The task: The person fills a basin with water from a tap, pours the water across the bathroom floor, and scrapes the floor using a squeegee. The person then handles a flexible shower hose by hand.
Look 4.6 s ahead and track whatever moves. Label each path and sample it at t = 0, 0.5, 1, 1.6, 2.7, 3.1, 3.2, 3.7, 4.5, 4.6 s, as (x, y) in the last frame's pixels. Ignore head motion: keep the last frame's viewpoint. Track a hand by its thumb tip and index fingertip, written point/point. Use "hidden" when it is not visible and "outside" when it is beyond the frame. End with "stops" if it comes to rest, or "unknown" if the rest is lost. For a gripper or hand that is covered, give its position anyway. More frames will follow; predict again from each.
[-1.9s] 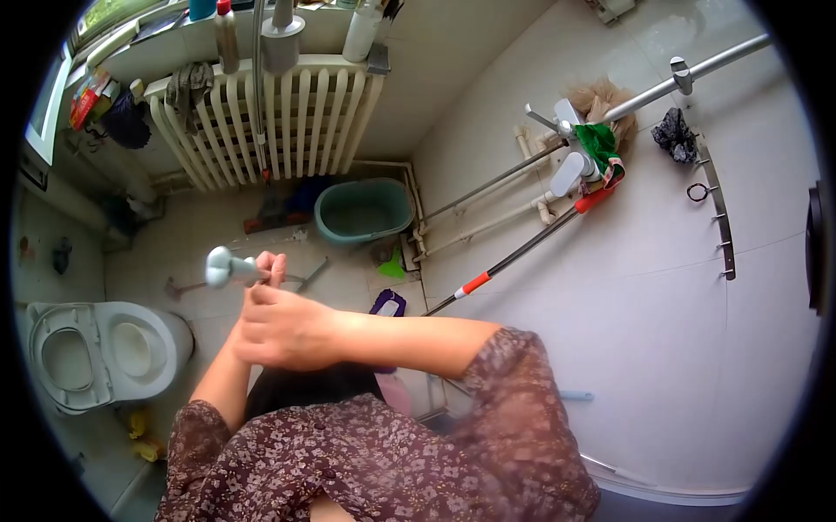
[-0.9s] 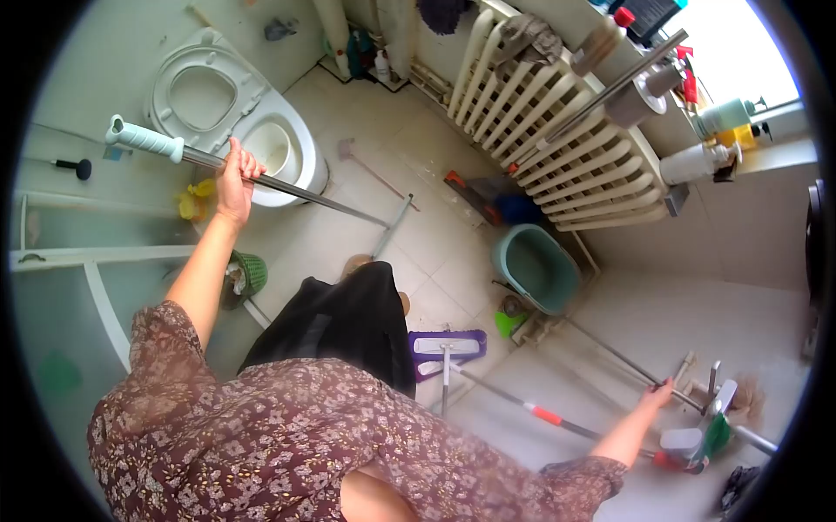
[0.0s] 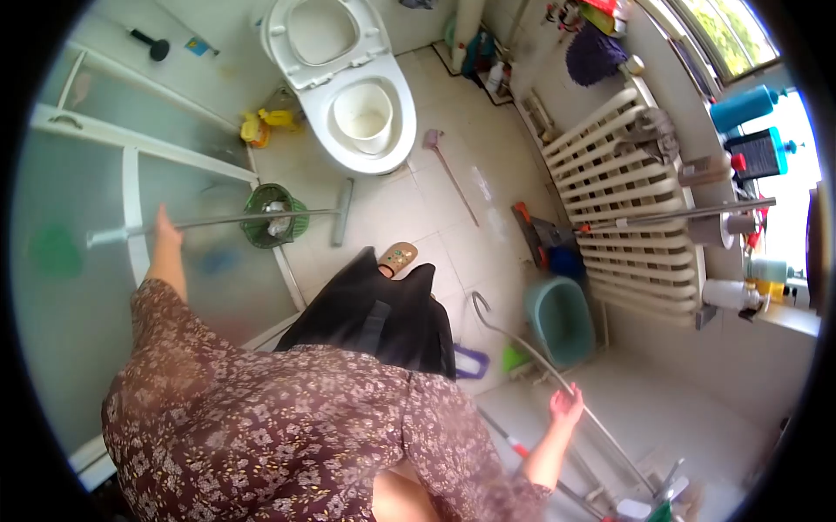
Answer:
long-handled floor squeegee: (222, 221) (246, 224) (280, 235) stops
flexible metal shower hose: (555, 375) (588, 368) (570, 412) (520, 418) (572, 318) (541, 354) (539, 361) (577, 329) (580, 339) (598, 341)
left hand: (162, 203)/(168, 211) (253, 212)/(256, 216) (536, 301)/(531, 315) (443, 161)/(446, 166) (428, 161)/(436, 165) (476, 188)/(480, 193) (480, 196)/(483, 199) (494, 207)/(496, 213) (518, 214)/(518, 207) (520, 215)/(521, 209)
right hand: (578, 389)/(574, 385) (599, 379)/(597, 373) (601, 454)/(601, 448) (538, 463)/(535, 460) (638, 493)/(628, 495) (651, 498)/(635, 502) (651, 499)/(637, 503) (645, 502)/(636, 507) (627, 510)/(624, 510) (624, 508)/(619, 507)

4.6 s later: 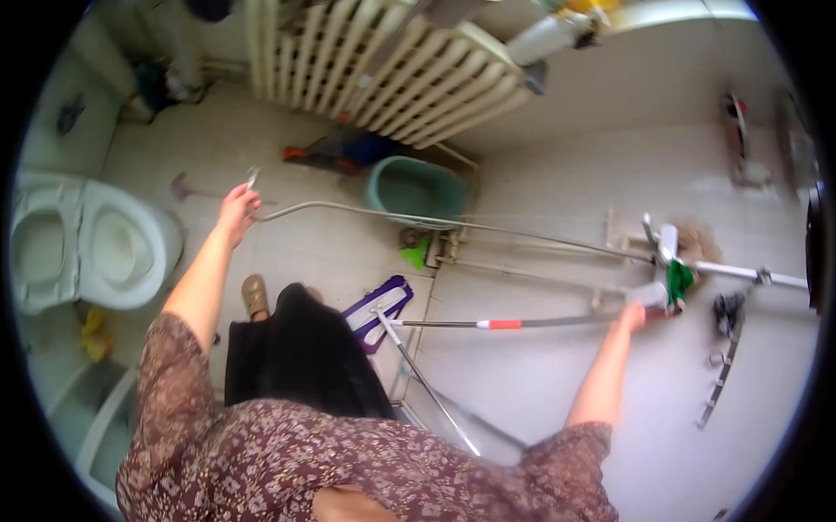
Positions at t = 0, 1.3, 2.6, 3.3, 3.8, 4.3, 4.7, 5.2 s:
flexible metal shower hose: (431, 221) (462, 232) (433, 242) (374, 218) (348, 186) (300, 200) (369, 253) (204, 243)
left hand: (253, 195)/(252, 185) (258, 213)/(257, 203) (266, 192)/(269, 187) (232, 164)/(236, 159) (236, 130)/(240, 122) (191, 167)/(192, 161) (256, 184)/(257, 173) (206, 253)/(205, 240)
right hand: (636, 299)/(630, 300) (670, 248)/(665, 247) (642, 291)/(635, 290) (562, 172)/(564, 176) outside (313, 240)/(311, 231) (297, 251)/(297, 240) (158, 317)/(155, 306)

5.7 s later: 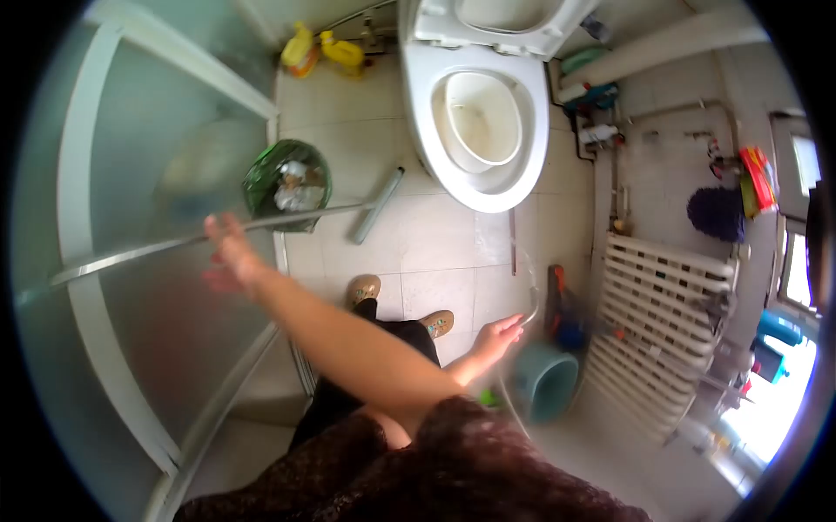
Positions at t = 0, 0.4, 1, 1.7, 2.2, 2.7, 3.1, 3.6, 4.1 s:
long-handled floor squeegee: (222, 234) (246, 208) (604, 311) (596, 353) (581, 309) (578, 341) (599, 317) (549, 385) (538, 373)
flexible metal shower hose: (509, 405) (531, 446) (547, 428) (580, 425) (606, 381) (615, 390) (614, 380) (608, 418) (605, 427)
left hand: (522, 331)/(525, 317) (512, 356)/(518, 342) (559, 385)/(560, 375) (576, 340)/(572, 333) (627, 272)/(620, 261) (636, 274)/(631, 267) (632, 276)/(629, 269) (632, 305)/(628, 296) (634, 320)/(632, 315)
right hand: (213, 216)/(227, 221) (234, 189)/(250, 191) (620, 320)/(619, 324) (608, 401)/(607, 396) (591, 369)/(597, 357) (592, 412)/(598, 401) (619, 361)/(619, 356) (556, 444)/(557, 438) (546, 420)/(544, 416)

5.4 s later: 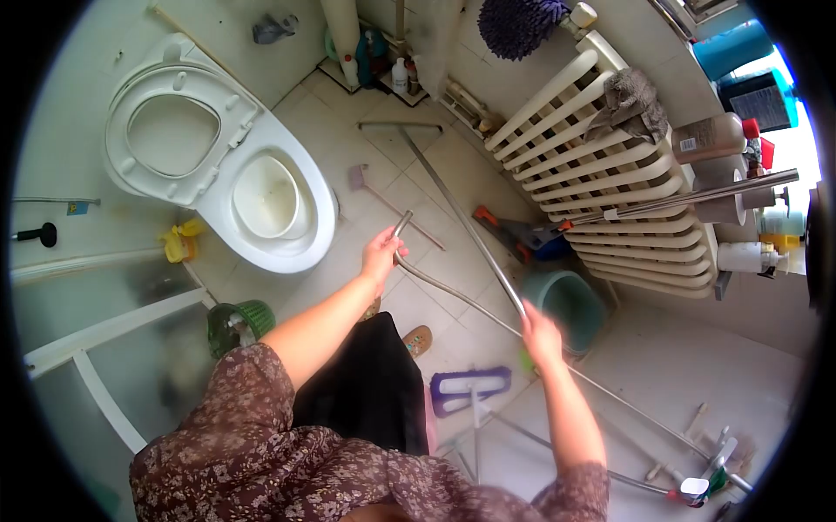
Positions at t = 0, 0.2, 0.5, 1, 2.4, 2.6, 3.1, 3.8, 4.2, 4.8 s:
long-handled floor squeegee: (483, 248) (458, 197) (468, 213) (496, 230) (472, 252) (504, 306) (524, 372) (523, 389) (526, 419) (385, 382)
flexible metal shower hose: (516, 334) (505, 333) (513, 323) (521, 309) (513, 355) (530, 362) (527, 382) (531, 403) (505, 438) (461, 432)
pink long-handled brush: (396, 210) (396, 210) (396, 210) (396, 210) (396, 210) (396, 210) (438, 315) (447, 313) stops
left hand: (396, 239)/(396, 230) (392, 242)/(391, 232) (395, 230)/(393, 220) (396, 207)/(394, 196) (385, 264)/(383, 255) (390, 278)/(387, 268) (401, 321)/(400, 309) (406, 380)/(404, 369) (386, 396)/(387, 385) (325, 403)/(323, 392)
right hand: (526, 315)/(527, 302) (486, 230)/(488, 223) (505, 250)/(506, 241) (533, 289)/(536, 282) (508, 295)/(507, 281) (551, 369)/(552, 354) (569, 430)/(569, 415) (573, 435)/(573, 424) (581, 484)/(583, 474) (437, 405)/(435, 395)

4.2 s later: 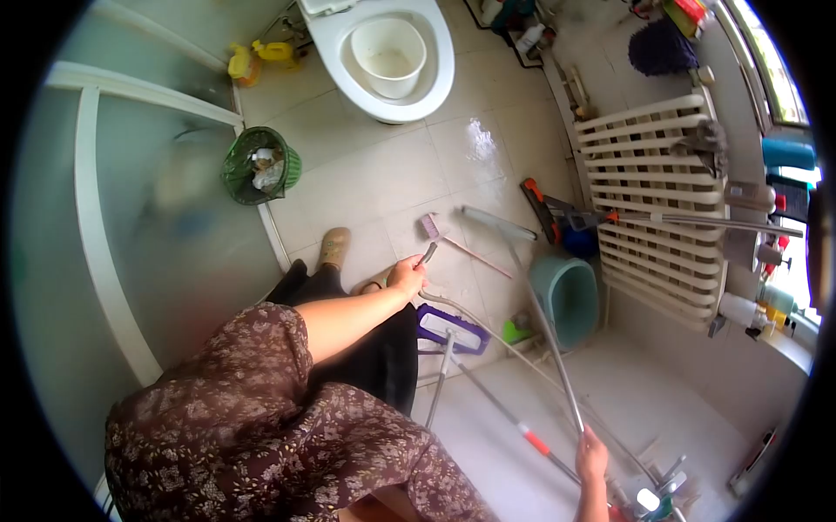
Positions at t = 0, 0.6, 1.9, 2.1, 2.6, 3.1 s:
long-handled floor squeegee: (553, 346) (450, 239) (550, 371) (550, 355) (578, 233) (563, 255)
flexible metal shower hose: (525, 360) (494, 331) (599, 367) (595, 356) (608, 304) (612, 305)
left hand: (423, 267)/(425, 259) (356, 245)/(355, 236) (532, 254)/(530, 248) (534, 230)/(532, 227) (571, 144)/(569, 140) (601, 154)/(598, 154)
right hand: (585, 435)/(587, 426) (496, 282)/(497, 272) (545, 429)/(543, 426) (543, 427)/(539, 423) (569, 282)/(566, 282) (535, 308)/(537, 309)

